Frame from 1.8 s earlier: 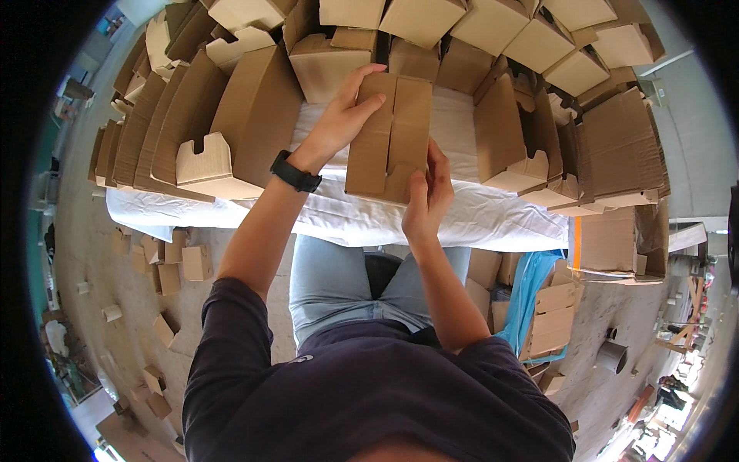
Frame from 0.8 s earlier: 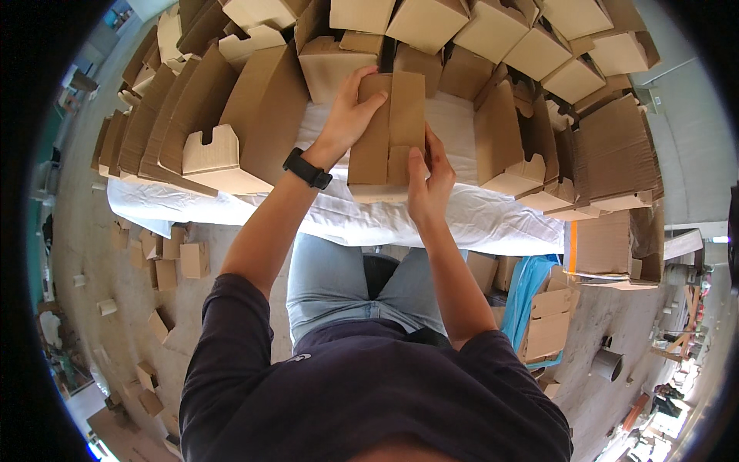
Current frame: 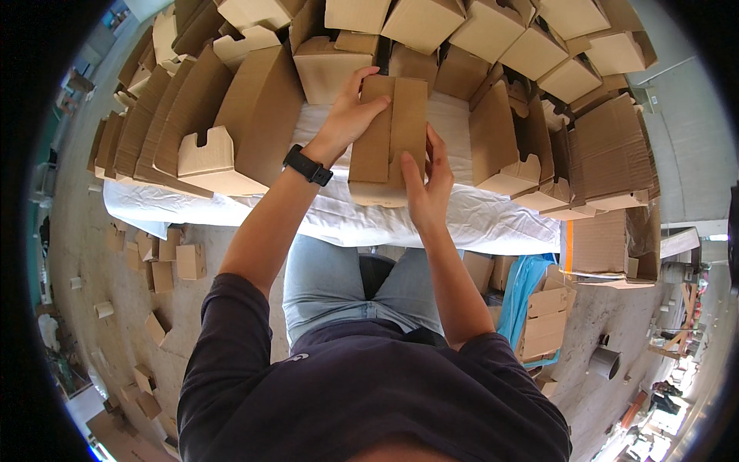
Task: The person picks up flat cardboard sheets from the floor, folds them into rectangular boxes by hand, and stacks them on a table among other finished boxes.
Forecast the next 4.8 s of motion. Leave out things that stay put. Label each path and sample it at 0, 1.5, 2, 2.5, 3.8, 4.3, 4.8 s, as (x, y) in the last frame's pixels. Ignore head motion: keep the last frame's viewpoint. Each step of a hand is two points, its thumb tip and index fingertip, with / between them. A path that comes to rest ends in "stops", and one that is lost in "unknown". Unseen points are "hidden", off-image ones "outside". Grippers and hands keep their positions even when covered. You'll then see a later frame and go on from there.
folded brown cardboard box: (389, 139) (394, 148) (391, 142) (391, 143) (392, 141) (392, 145) (367, 157)
left hand: (387, 98)/(378, 71) (397, 103)/(387, 70) (397, 91)/(373, 61) (396, 90)/(369, 59) (397, 91)/(372, 67) (385, 94)/(364, 83) (316, 124)/(323, 114)
right hand: (406, 155)/(427, 125) (400, 154)/(426, 126) (427, 147)/(432, 125) (426, 150)/(433, 127) (414, 149)/(427, 127) (435, 169)/(428, 163) (409, 184)/(407, 172)

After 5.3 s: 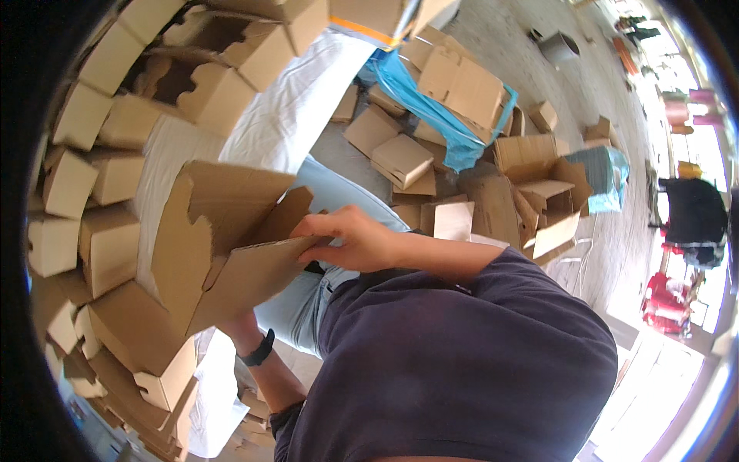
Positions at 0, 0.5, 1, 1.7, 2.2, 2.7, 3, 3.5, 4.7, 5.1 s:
folded brown cardboard box: (231, 245) (441, 154) (462, 171) (466, 172) (466, 172) (466, 172) (466, 172) (466, 172) hidden hidden
brown cardboard box blank: (462, 87) (462, 87) (462, 87) (462, 87) (454, 93) (457, 91) (456, 90) (490, 68) (182, 267) (181, 266)
left hand: (232, 282)/(208, 267) (302, 208)/(309, 189) (310, 225)/(312, 209) (328, 244)/(327, 228) (326, 245)/(325, 230) (324, 246)/(323, 230) (324, 245)/(323, 228) (320, 244)/(319, 227) (185, 296)/(182, 269) (189, 296)/(186, 270)
right hand: (307, 259)/(296, 239) (445, 186)/(446, 177) (449, 191)/(450, 187) (445, 119)/(461, 94) (447, 130)/(457, 108) (453, 127)/(461, 106) (461, 120)/(464, 107) (497, 99)/(499, 91) (228, 202)/(212, 180) (236, 199)/(221, 179)

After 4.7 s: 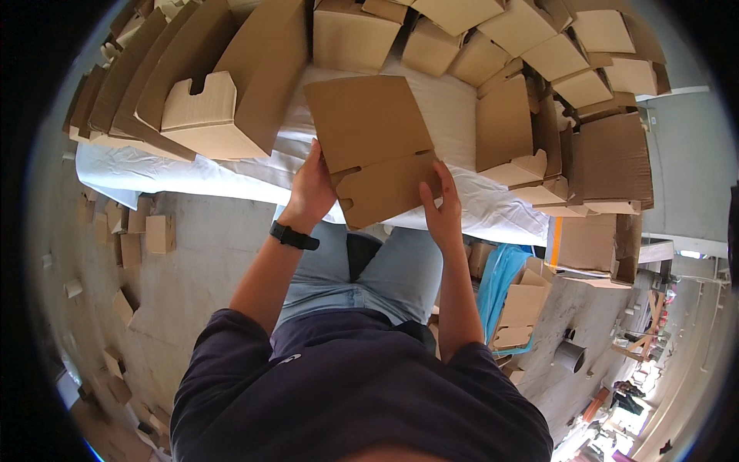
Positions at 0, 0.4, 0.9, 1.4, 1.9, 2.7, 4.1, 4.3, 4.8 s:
brown cardboard box blank: (372, 148) (370, 146) (380, 150) (388, 142) (410, 134) (446, 151) (452, 159) (447, 160) (432, 133)
left hand: (313, 141)/(342, 134) (313, 145)/(340, 138) (341, 156)/(339, 126) (347, 160)/(340, 129) (333, 122)/(325, 87) (380, 96)/(357, 52) (422, 245)/(464, 236) (417, 252)/(448, 257) (422, 271)/(447, 203)
right hand: (425, 184)/(438, 162) (425, 188)/(436, 169) (409, 193)/(434, 163) (372, 181)/(389, 151) (494, 171)/(495, 157) (513, 165)/(507, 163) (512, 185)/(486, 145) (531, 187)/(501, 148) (509, 169)/(479, 151)

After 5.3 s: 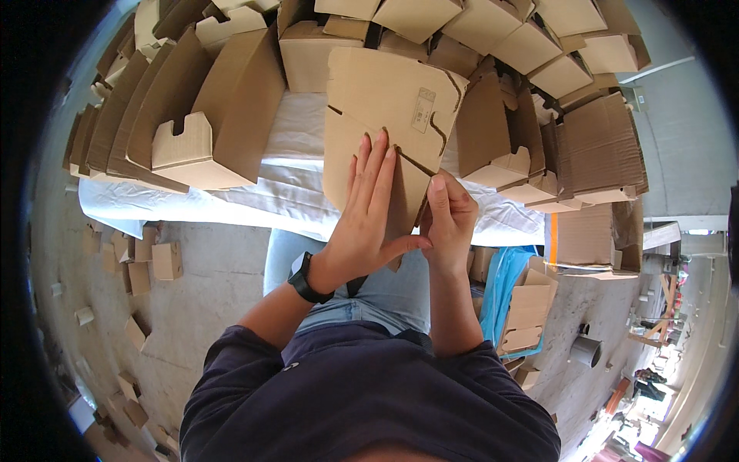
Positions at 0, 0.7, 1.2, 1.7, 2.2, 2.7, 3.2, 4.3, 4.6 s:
brown cardboard box blank: (390, 141) (398, 141) (377, 122) (384, 118) (388, 116) (391, 118) (382, 119) stops
left hand: (427, 244)/(389, 147) (338, 147)/(357, 74) (323, 102)/(302, 36) (335, 83)/(335, 35) (349, 79)/(352, 46) (355, 82)/(379, 51) stops
right hand: (439, 175)/(414, 182) (458, 132)/(458, 132) (442, 108)/(443, 94) (448, 119)/(442, 90) (446, 113)/(444, 89) (444, 110)/(449, 74) (426, 111)/(430, 83) (395, 111)/(390, 85) (404, 117)/(406, 85)

